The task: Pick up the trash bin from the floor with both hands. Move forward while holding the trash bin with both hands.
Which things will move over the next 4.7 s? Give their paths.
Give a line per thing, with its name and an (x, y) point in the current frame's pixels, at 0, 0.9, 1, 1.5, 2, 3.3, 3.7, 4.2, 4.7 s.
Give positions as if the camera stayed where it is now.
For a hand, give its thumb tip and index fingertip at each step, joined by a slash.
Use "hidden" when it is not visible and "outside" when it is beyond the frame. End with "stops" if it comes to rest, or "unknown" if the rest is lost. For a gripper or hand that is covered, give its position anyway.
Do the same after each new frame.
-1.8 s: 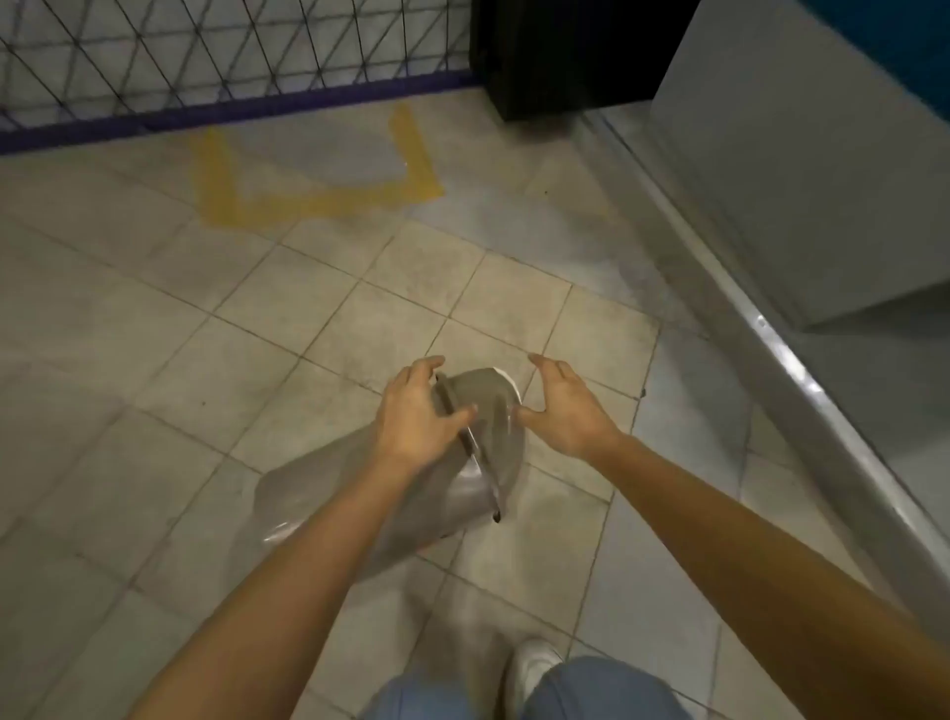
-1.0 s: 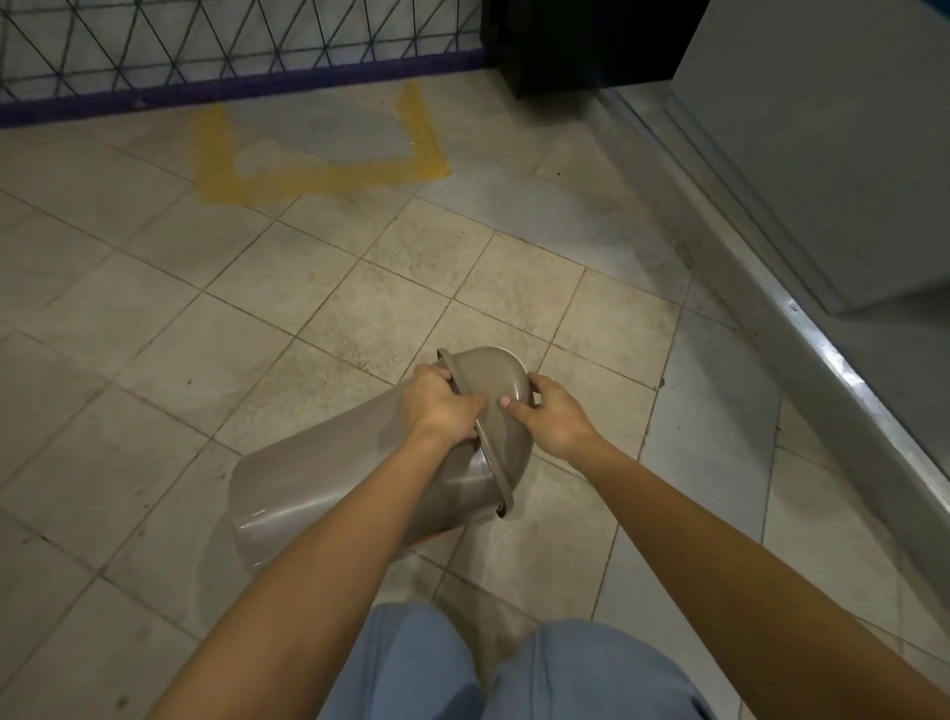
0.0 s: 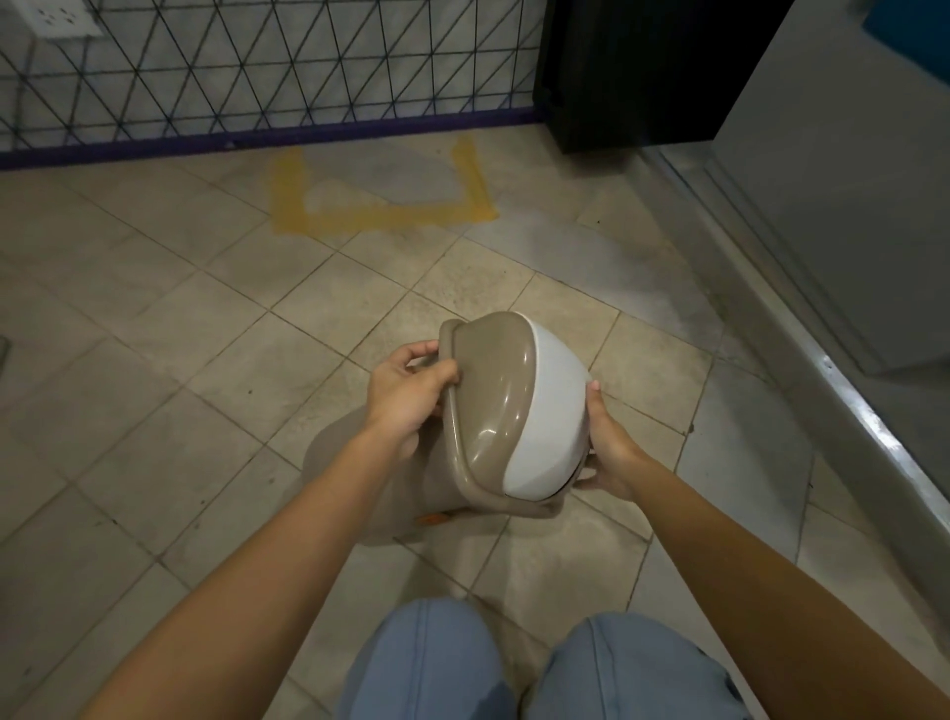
beige trash bin with white swing lid: (460, 430) (481, 409) (482, 411) (476, 409) (468, 412) (440, 311) (427, 271) (404, 228) (400, 211)
left hand: (454, 375)/(444, 346) (386, 381)/(394, 361) (383, 390)/(397, 367) (378, 386)/(372, 357) (431, 469)/(377, 378) (431, 388)/(368, 283) (418, 344)/(358, 250) (394, 296)/(337, 204) (388, 261)/(307, 200)
right hand: (591, 378)/(572, 411) (575, 349)/(542, 374) (572, 351)/(541, 377) (552, 377)/(563, 364) (511, 508)/(560, 350) (484, 390)/(514, 256) (468, 344)/(495, 222) (443, 298)/(470, 187) (440, 267)/(479, 189)

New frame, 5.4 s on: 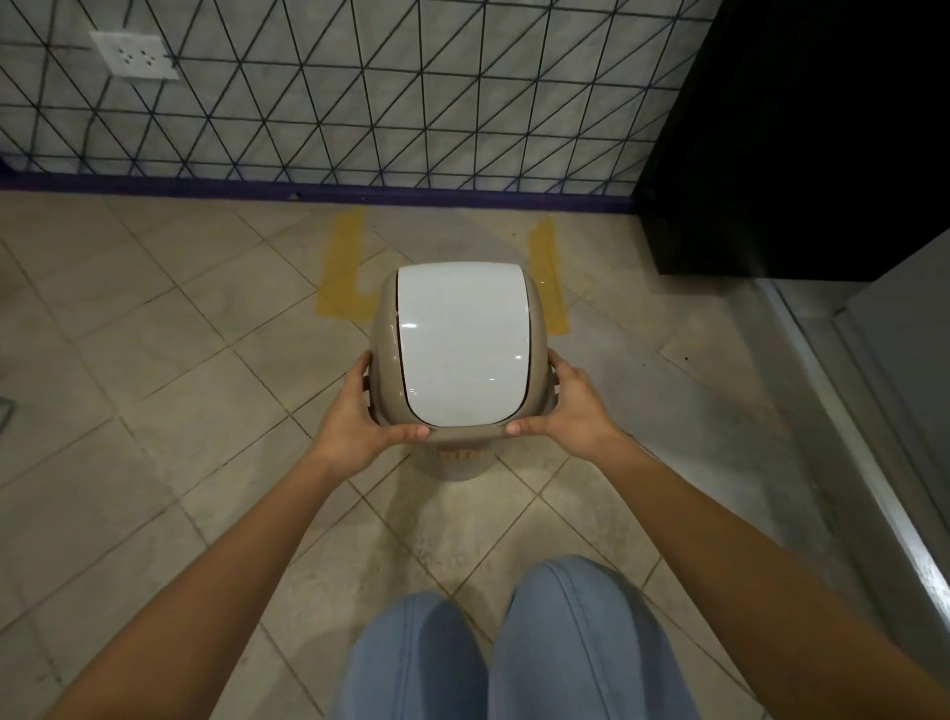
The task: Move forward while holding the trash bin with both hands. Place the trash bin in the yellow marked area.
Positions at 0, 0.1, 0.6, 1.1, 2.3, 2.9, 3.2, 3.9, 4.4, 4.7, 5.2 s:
beige trash bin with white swing lid: (460, 359) (460, 349) (454, 312) (445, 266) (441, 208) (442, 186) (445, 176) (443, 156) (446, 145) stops
left hand: (433, 433)/(374, 349) (432, 420)/(376, 341) (424, 376)/(370, 309) (417, 321)/(365, 267) (415, 248)/(371, 205) (424, 235)/(377, 162) (428, 235)/(385, 145) (427, 208)/(390, 123) (431, 190)/(389, 124) (426, 180)/(390, 128) (423, 173)/(387, 144)
right hand: (501, 433)/(539, 343) (501, 422)/(538, 335) (489, 381)/(529, 303) (473, 329)/(514, 269) (469, 255)/(503, 210) (468, 241)/(496, 152) (464, 238)/(494, 130) (460, 211)/(498, 122) (464, 195)/(503, 118) (464, 187)/(503, 117) (472, 180)/(503, 153)

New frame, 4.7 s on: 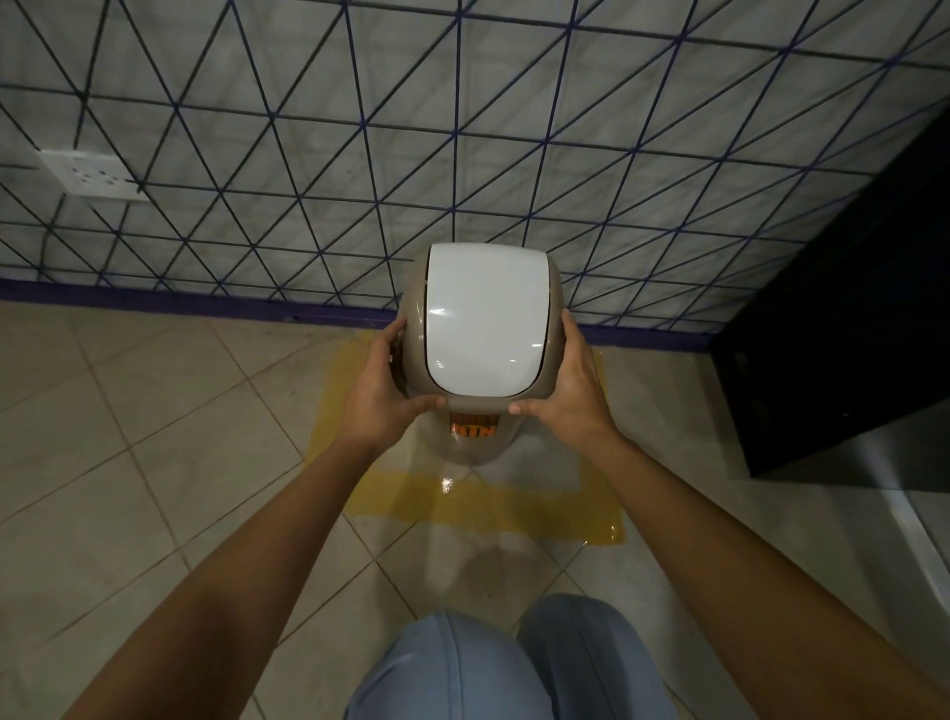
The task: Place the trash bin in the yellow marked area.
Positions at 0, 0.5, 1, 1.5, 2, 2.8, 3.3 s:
beige trash bin with white swing lid: (481, 343) (483, 330) (486, 316) (492, 312) (494, 305) stops
left hand: (450, 401)/(403, 319) (445, 381)/(400, 325) (449, 362)/(404, 311) (455, 353)/(411, 305) (457, 344)/(414, 298) (454, 337)/(416, 283) (454, 337)/(425, 290)
right hand: (503, 411)/(565, 310) (515, 389)/(558, 340) (518, 368)/(563, 324) (529, 361)/(570, 320) (538, 351)/(570, 312) (536, 343)/(575, 297) (532, 343)/(565, 291)

